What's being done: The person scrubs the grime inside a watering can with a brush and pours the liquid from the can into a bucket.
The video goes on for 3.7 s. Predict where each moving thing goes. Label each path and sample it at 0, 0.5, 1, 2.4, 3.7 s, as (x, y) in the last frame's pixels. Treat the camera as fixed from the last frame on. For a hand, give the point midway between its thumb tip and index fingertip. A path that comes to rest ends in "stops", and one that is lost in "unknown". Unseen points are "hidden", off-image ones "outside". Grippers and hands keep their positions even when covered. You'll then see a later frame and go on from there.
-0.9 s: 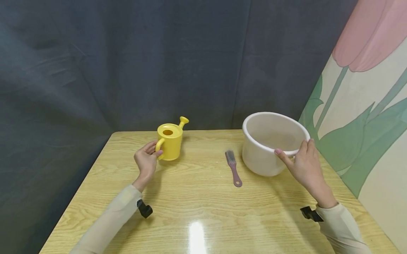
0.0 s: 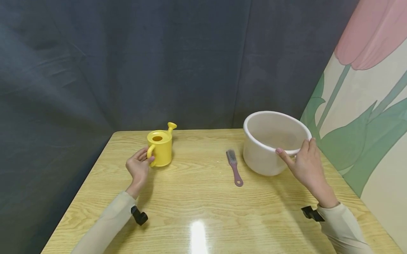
left hand: (155, 152) (154, 154) (155, 157) (155, 157) (144, 150)

